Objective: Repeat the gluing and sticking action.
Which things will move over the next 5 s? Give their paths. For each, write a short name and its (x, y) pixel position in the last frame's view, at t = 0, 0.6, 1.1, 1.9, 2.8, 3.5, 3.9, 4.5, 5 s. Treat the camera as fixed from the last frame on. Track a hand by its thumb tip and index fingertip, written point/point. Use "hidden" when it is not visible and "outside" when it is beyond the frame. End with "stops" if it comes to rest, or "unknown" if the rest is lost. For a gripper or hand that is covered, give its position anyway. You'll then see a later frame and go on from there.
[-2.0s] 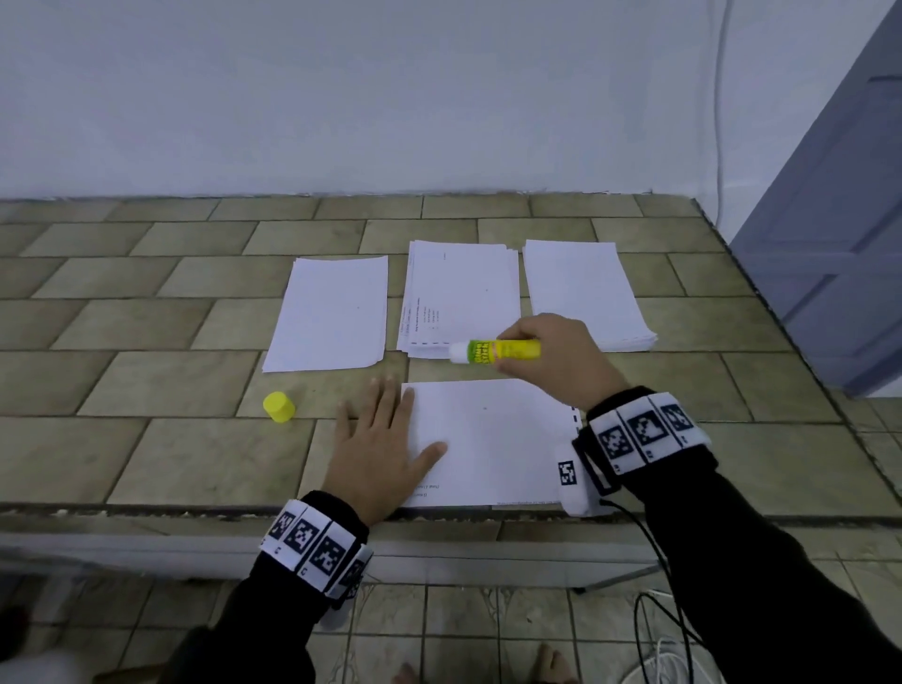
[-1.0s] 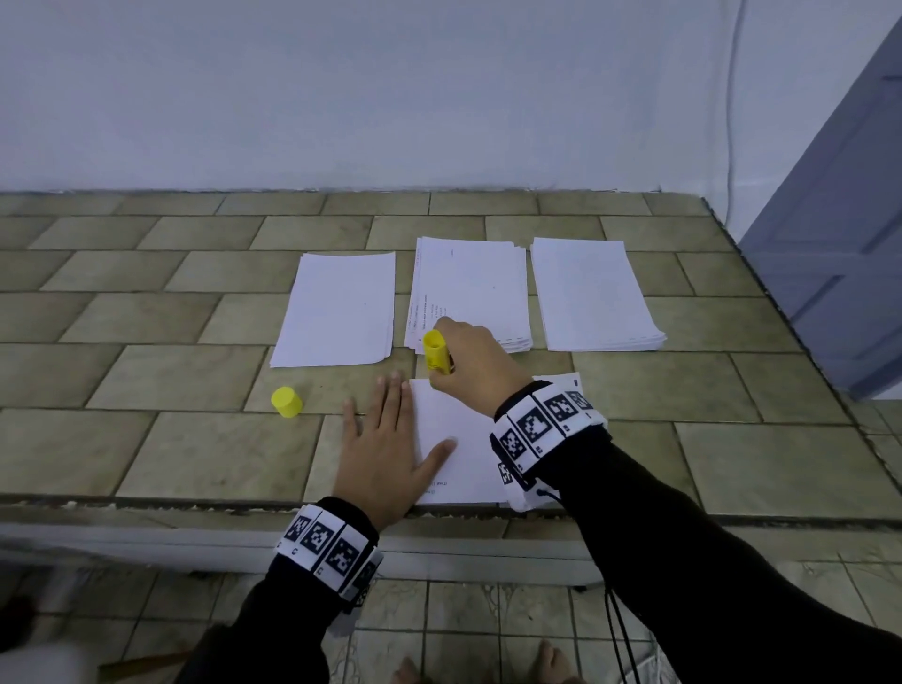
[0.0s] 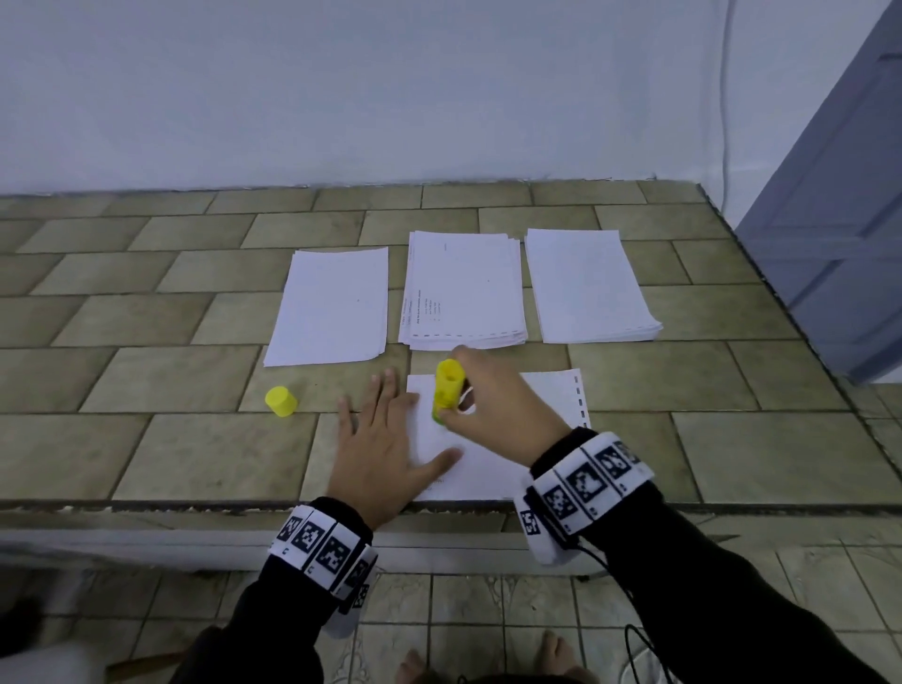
yellow glue stick: (447, 391) (498, 398) (567, 396) (491, 454) (462, 444) (428, 359) (477, 390) (487, 426) (497, 354)
left hand: (457, 447)/(413, 391) (455, 449)/(413, 393) (406, 415)/(418, 392) (403, 421)/(413, 392) (400, 421)/(410, 393) (399, 421)/(405, 385) (409, 417)/(412, 389) (436, 425)/(413, 381) (434, 423)/(412, 379)
right hand: (443, 401)/(452, 390) (487, 402)/(496, 396) (563, 402)/(575, 399) (483, 465)/(482, 447) (452, 460)/(450, 436) (429, 375)/(432, 353) (472, 407)/(476, 388) (482, 442)/(482, 423) (495, 376)/(498, 353)

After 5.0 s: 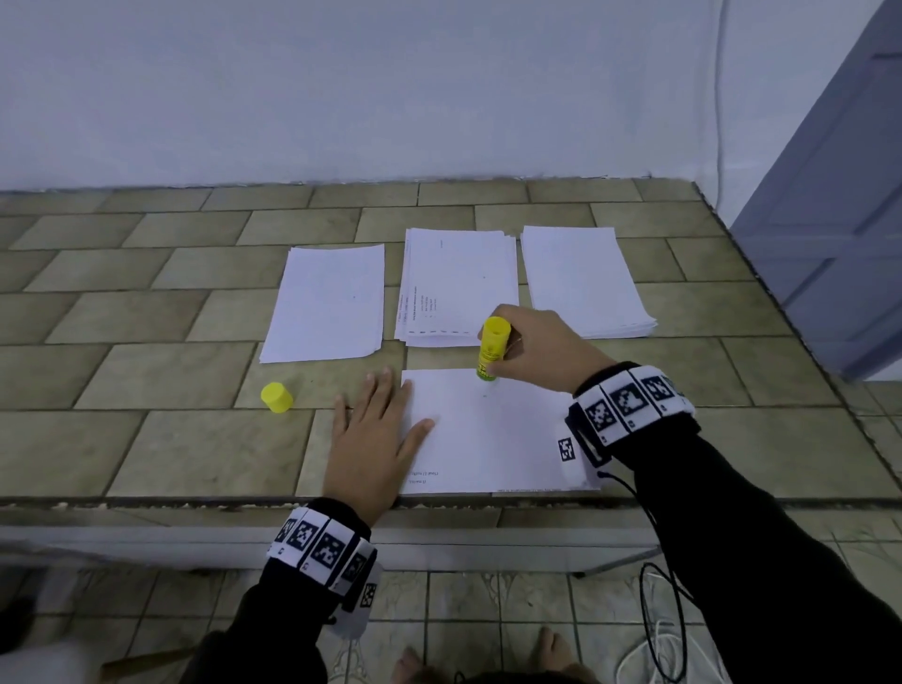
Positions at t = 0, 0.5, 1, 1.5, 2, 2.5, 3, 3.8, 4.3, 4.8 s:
yellow glue stick: (492, 348) (564, 414) (571, 367) (586, 355) (636, 325) (650, 323) stops
white paper sheet with dashed edge: (582, 281) (582, 281) (582, 281) (582, 281) (582, 281) (582, 281) (582, 281) (527, 244) (470, 380) (482, 394)
left hand: (429, 418)/(408, 375) (428, 418)/(404, 374) (448, 439)/(403, 376) (448, 440)/(403, 376) (446, 438)/(402, 373) (443, 436)/(405, 374) (441, 435)/(402, 371) (426, 418)/(393, 366) (397, 388)/(398, 354) (414, 401)/(426, 380)
right hand: (491, 372)/(494, 348) (553, 441)/(546, 417) (557, 392)/(556, 374) (586, 360)/(579, 341) (619, 339)/(641, 321) (647, 306)/(692, 286) (554, 313)/(570, 302) (545, 272)/(552, 253) (534, 417)/(515, 390) (561, 416)/(553, 392)

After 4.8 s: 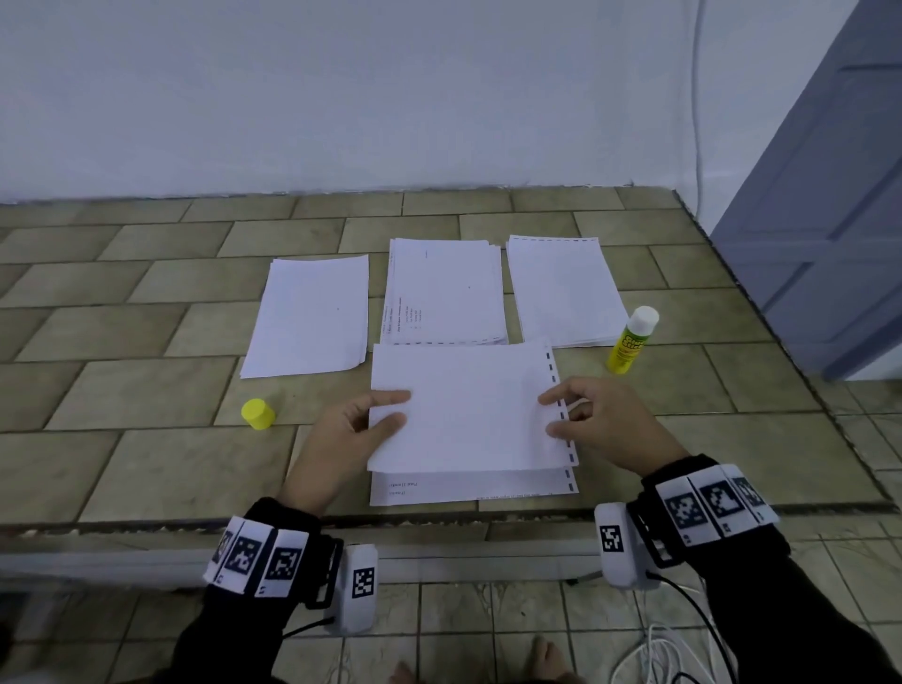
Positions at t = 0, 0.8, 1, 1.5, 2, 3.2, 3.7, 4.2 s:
white paper sheet with dashed edge: (468, 406) (469, 435) stops
left hand: (399, 415)/(411, 393) (412, 446)/(412, 419) (416, 447)/(416, 418) (418, 449)/(419, 417) (418, 450)/(419, 417) (423, 449)/(419, 417) (425, 424)/(418, 393) (426, 424)/(409, 393)
right hand: (548, 427)/(540, 403) (560, 452)/(545, 425) (562, 453)/(547, 425) (562, 455)/(552, 427) (559, 451)/(547, 414) (563, 448)/(551, 417) (572, 454)/(553, 431) (430, 455)/(444, 419)

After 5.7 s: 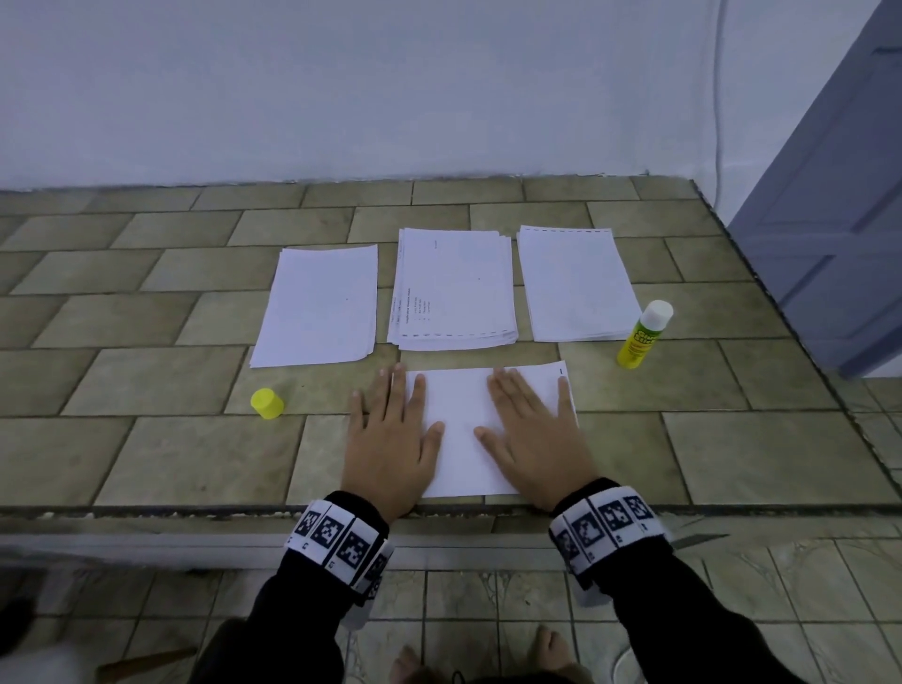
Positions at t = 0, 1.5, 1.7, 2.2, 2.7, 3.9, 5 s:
yellow glue stick: (644, 334) (644, 334) (644, 334) (644, 334) (644, 334) (642, 337) (548, 336)
white paper sheet with dashed edge: (481, 429) (494, 396) (483, 279) (445, 285) stops
white paper sheet with dashed edge: (318, 306) (318, 306) (318, 306) (318, 306) (318, 306) (310, 245) (477, 426)
left hand: (437, 422)/(417, 380) (471, 435)/(405, 358) (467, 431)/(408, 360) (463, 432)/(416, 371) (416, 357)/(377, 319) (307, 261)/(288, 283) (425, 433)/(406, 376)
right hand: (482, 426)/(495, 380) (579, 314)/(563, 326) (593, 263)/(577, 262) (499, 310)/(500, 303) (498, 319)/(499, 307) (630, 334)/(650, 318) (541, 342)/(556, 318)

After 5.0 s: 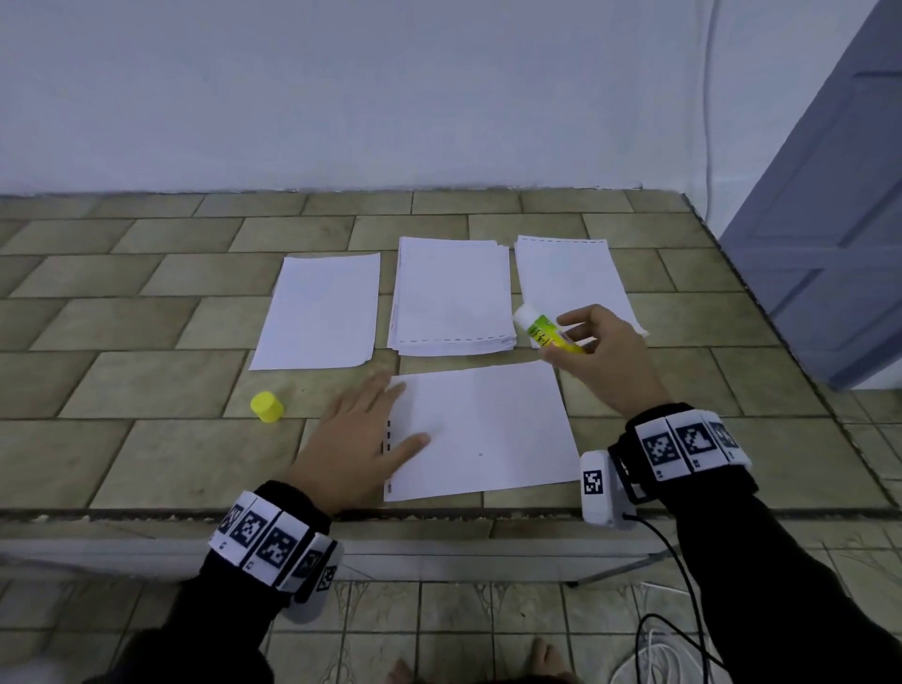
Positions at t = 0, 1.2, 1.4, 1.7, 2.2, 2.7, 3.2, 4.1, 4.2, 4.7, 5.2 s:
yellow glue stick: (550, 336) (474, 352) (538, 349) (543, 340) (397, 397) (517, 386) (466, 423) (543, 455) (563, 458) (493, 455) (410, 428)
left hand: (426, 436)/(405, 381) (422, 428)/(390, 378) (423, 429)/(390, 374) (423, 429)/(392, 370) (432, 438)/(396, 376) (429, 435)/(393, 372) (394, 419)/(397, 376) (392, 419)/(395, 379) (392, 420)/(395, 380) (394, 420)/(396, 378) (398, 424)/(395, 381)
right hand: (539, 347)/(554, 324) (475, 363)/(481, 347) (532, 363)/(545, 348) (536, 347)/(553, 338) (398, 410)/(399, 393) (513, 385)/(530, 398) (458, 436)/(464, 426) (531, 464)/(529, 450) (546, 466)/(544, 452) (472, 466)/(467, 432) (405, 441)/(408, 426)

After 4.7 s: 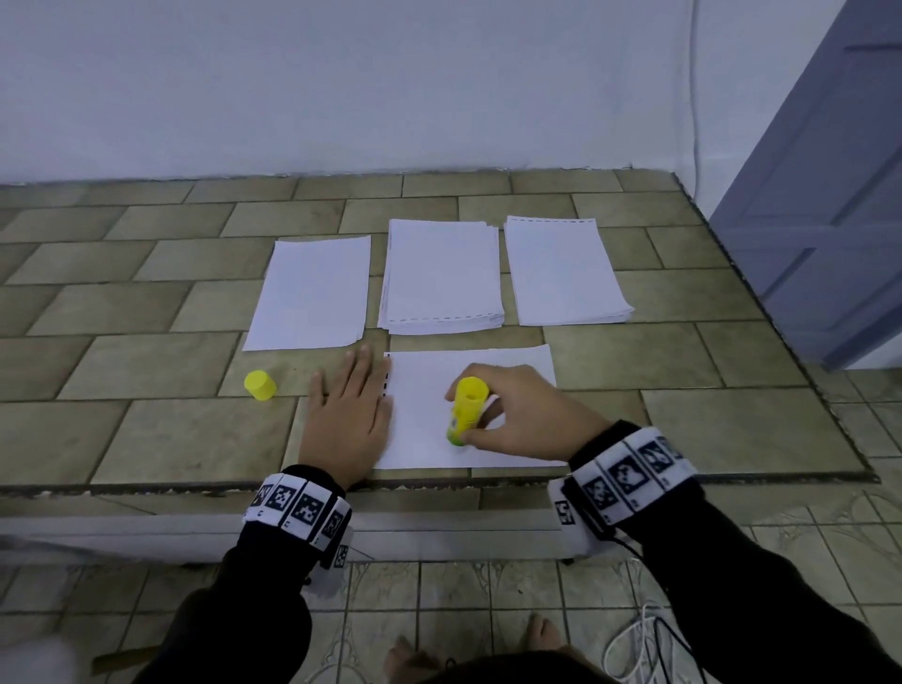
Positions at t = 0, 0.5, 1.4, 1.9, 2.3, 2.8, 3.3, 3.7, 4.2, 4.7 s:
yellow glue stick: (467, 410) (394, 392) (471, 421) (473, 331) (516, 375) (526, 369) (541, 324) (567, 350) (609, 320) (611, 333)
left hand: (384, 395)/(386, 356) (388, 399)/(385, 359) (425, 416)/(385, 352) (424, 415)/(385, 352) (417, 413)/(377, 351) stops
right hand: (458, 435)/(453, 404) (394, 414)/(396, 398) (463, 439)/(467, 422) (473, 353)/(478, 333) (506, 400)/(510, 383) (521, 390)/(518, 375) (531, 344)/(532, 310) (571, 353)/(566, 341) (597, 331)/(622, 313) (583, 292)/(639, 256)

